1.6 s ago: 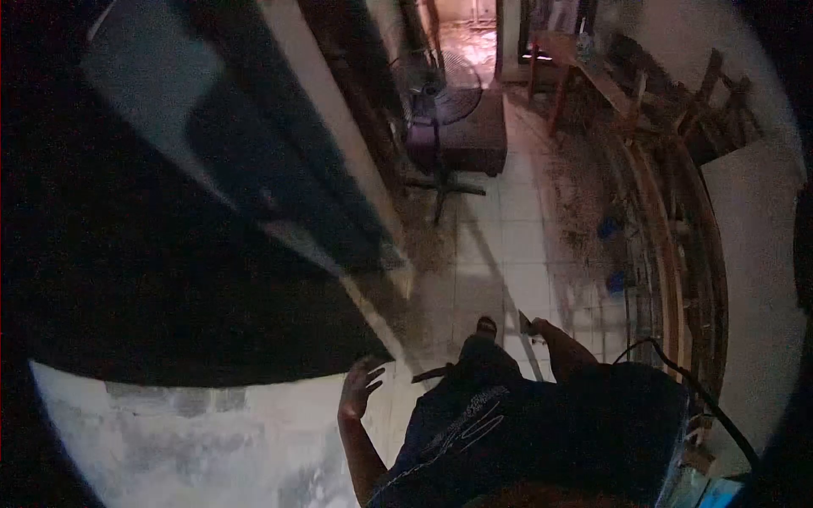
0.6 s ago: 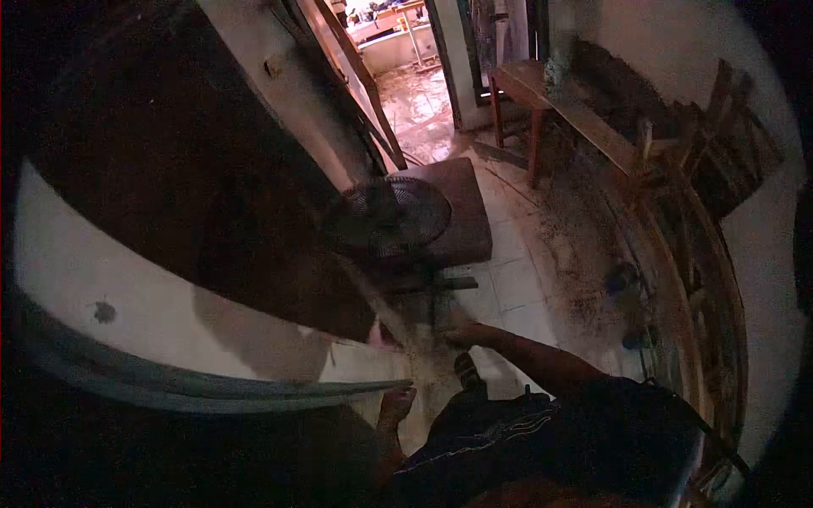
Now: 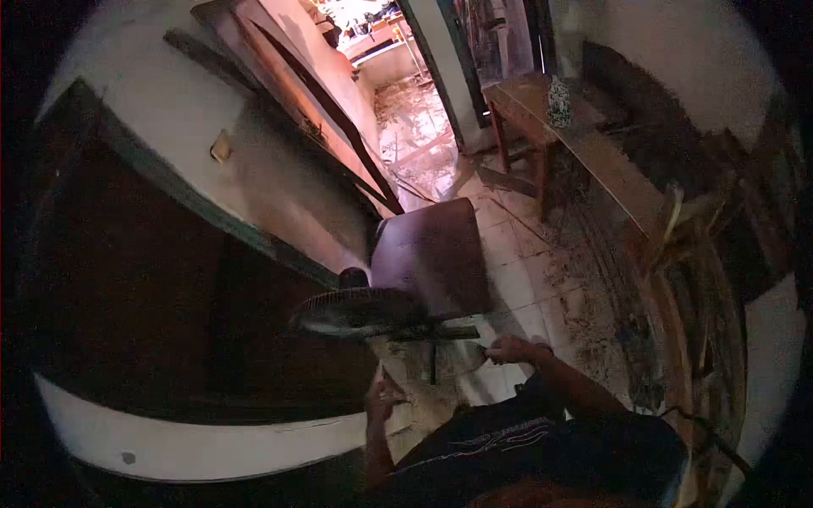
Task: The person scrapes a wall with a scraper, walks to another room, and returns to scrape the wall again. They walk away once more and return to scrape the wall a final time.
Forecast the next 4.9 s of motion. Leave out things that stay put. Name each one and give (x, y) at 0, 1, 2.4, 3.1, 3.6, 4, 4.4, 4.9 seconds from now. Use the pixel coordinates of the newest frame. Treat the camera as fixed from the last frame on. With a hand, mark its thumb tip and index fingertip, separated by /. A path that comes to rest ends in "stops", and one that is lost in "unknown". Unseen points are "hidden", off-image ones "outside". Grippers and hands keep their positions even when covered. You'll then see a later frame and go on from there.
metal scraper with dark handle: (483, 352) (539, 253) (459, 104) (371, 123) (389, 137) (449, 187) (498, 193) (470, 344)
left hand: (386, 384)/(381, 377) (436, 403)/(436, 407) (423, 201)/(425, 204) (370, 128)/(372, 133) (401, 129)/(401, 135) (474, 171)/(472, 178) (515, 188)/(514, 196) (556, 291)/(558, 303)
right hand: (482, 354)/(490, 359) (531, 245)/(530, 256) (453, 104)/(461, 105) (374, 114)/(382, 117) (386, 131)/(391, 132) (451, 176)/(454, 178) (495, 186)/(493, 190) (477, 349)/(479, 346)

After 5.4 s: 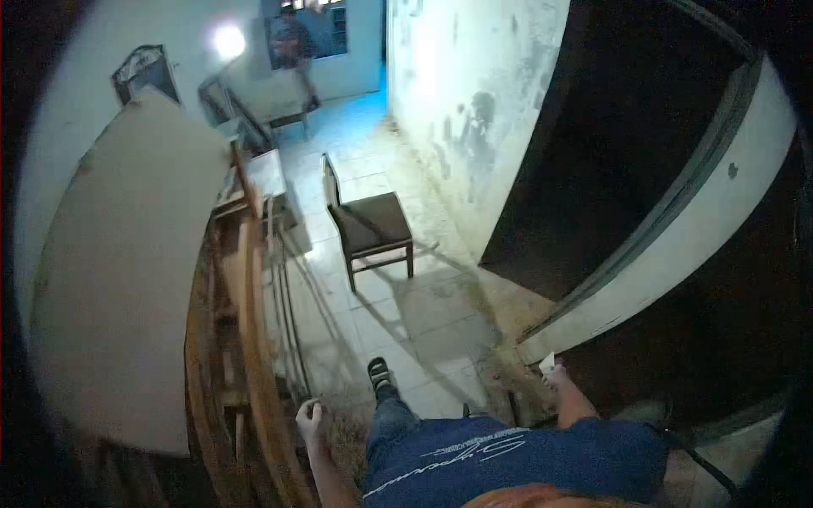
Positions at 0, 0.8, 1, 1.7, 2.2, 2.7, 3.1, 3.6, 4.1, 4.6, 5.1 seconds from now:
metal scraper with dark handle: (547, 367) (547, 279) (546, 260) (551, 225) (554, 201) (509, 105) (504, 77) stops
left hand: (315, 401)/(317, 399) (424, 212)/(422, 212) (437, 197)/(430, 197) (486, 173)/(481, 172) (475, 160)/(472, 160) (491, 96)/(496, 102) (498, 74)/(501, 79) (497, 71)/(500, 74) stops
right hand: (544, 365)/(542, 374) (542, 302)/(539, 311) (550, 256)/(549, 265) (554, 277)/(550, 283) (552, 202)/(548, 208) (504, 106)/(502, 109) (501, 75)/(500, 80) stops

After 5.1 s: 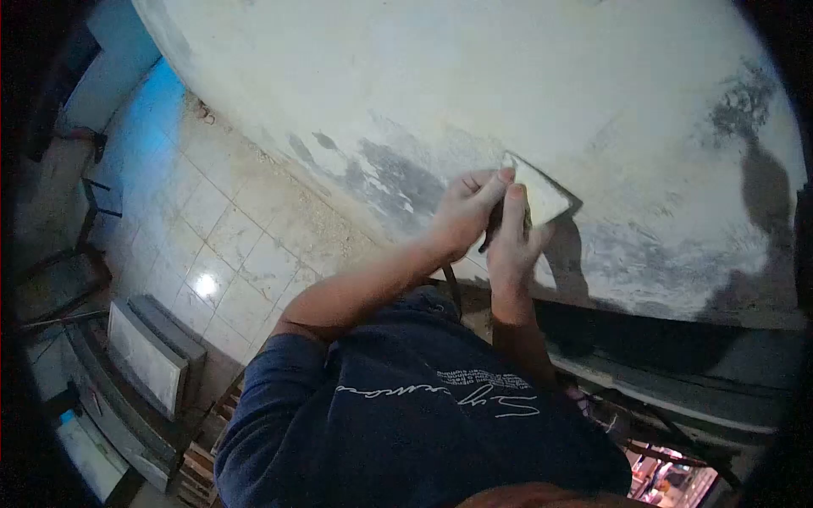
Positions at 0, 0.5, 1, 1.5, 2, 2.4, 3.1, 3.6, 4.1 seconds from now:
metal scraper with dark handle: (530, 198) (526, 196) (532, 198) (529, 186) (541, 209) (539, 205) (542, 211) (548, 216) (533, 182)
left hand: (507, 174)/(515, 207) (510, 169)/(516, 203) (510, 171)/(516, 206) (511, 155)/(519, 195) (523, 180)/(522, 219) (521, 174)/(524, 209) (524, 178)/(523, 217) (532, 174)/(534, 211) (513, 155)/(522, 193)
right hand: (515, 194)/(511, 184) (512, 190)/(507, 180) (519, 187)/(507, 181) (515, 179)/(511, 171) (527, 199)/(521, 191) (529, 197)/(520, 189) (533, 205)/(523, 198) (536, 198)/(527, 191) (517, 179)/(509, 177)

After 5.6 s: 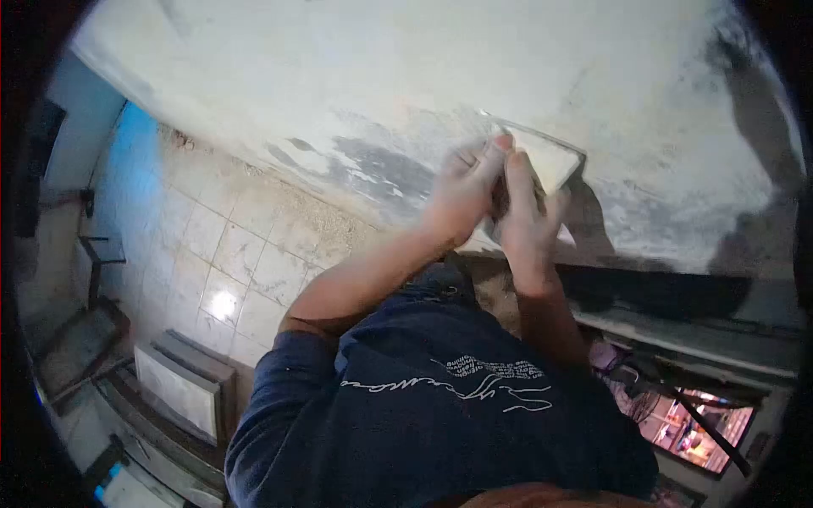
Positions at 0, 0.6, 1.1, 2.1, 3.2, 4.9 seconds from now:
metal scraper with dark handle: (535, 164) (547, 171) (546, 182) (563, 176) (549, 175) (475, 261)
left hand: (508, 143)/(521, 181) (518, 140)/(531, 180) (518, 147)/(530, 184) (540, 145)/(549, 190) (520, 139)/(527, 181) (303, 298)/(288, 296)
right hand: (520, 164)/(510, 156) (531, 163)/(523, 155) (528, 165)/(516, 158) (550, 171)/(541, 162) (530, 160)/(525, 151) (474, 260)/(485, 267)

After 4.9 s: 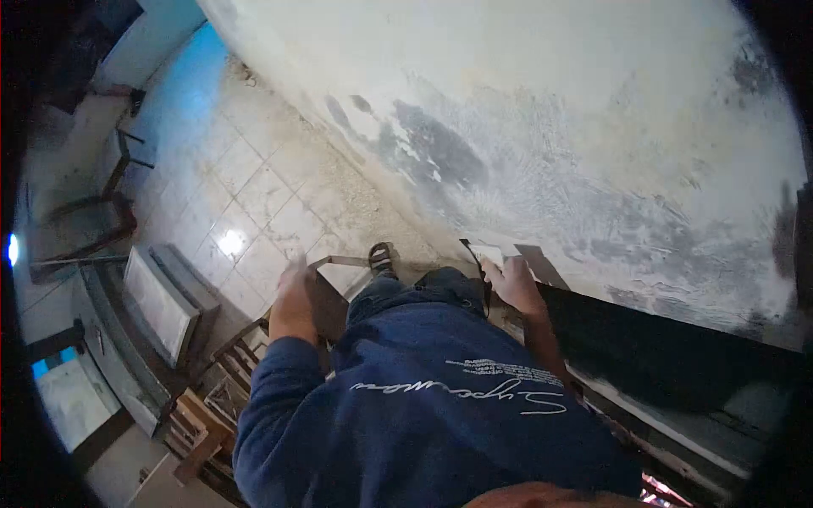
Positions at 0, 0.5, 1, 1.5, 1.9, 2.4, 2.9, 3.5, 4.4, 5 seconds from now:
metal scraper with dark handle: (490, 258) (503, 264) (532, 277) (492, 152) (491, 142) (487, 151) (491, 154) (491, 148) (488, 132) (481, 141)
left hand: (312, 250)/(299, 243) (329, 323)/(328, 325) (453, 242)/(453, 227) (475, 140)/(485, 163) (472, 124)/(477, 149) (471, 128)/(473, 156) (476, 126)/(471, 157) (479, 119)/(474, 154) (469, 108)/(471, 139) (468, 105)/(467, 135)
right hand: (489, 256)/(498, 268) (502, 270)/(514, 275) (521, 276)/(514, 276) (478, 153)/(473, 152) (478, 138)/(481, 135) (479, 148)/(476, 144) (478, 149)/(475, 151) (476, 145)/(478, 146) (474, 127)/(468, 125) (465, 132)/(469, 130)

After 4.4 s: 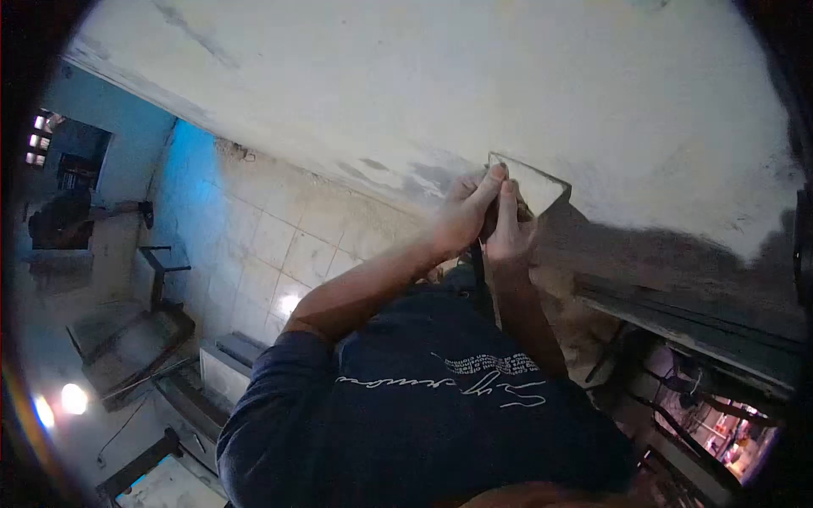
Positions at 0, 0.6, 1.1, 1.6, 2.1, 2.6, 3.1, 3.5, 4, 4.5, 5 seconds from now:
metal scraper with dark handle: (523, 190) (519, 200) (525, 205) (526, 203) (525, 199) (526, 175) (520, 199) (516, 204) (513, 198) (511, 205) (508, 197)
left hand: (497, 173)/(509, 204) (495, 170)/(504, 202) (502, 184)/(512, 212) (505, 179)/(514, 207) (502, 176)/(512, 210) (495, 158)/(512, 195) (492, 174)/(503, 209) (494, 182)/(500, 216) (485, 177)/(498, 211) (487, 182)/(498, 220) (483, 172)/(496, 213)
right hand: (508, 189)/(499, 185) (499, 194)/(501, 184) (505, 203)/(514, 190) (510, 197)/(517, 183) (507, 198)/(502, 194) (511, 185)/(516, 169) (507, 199)/(504, 191) (510, 210)/(499, 213) (499, 202)/(504, 190) (498, 206)/(495, 198) (496, 194)/(490, 195)

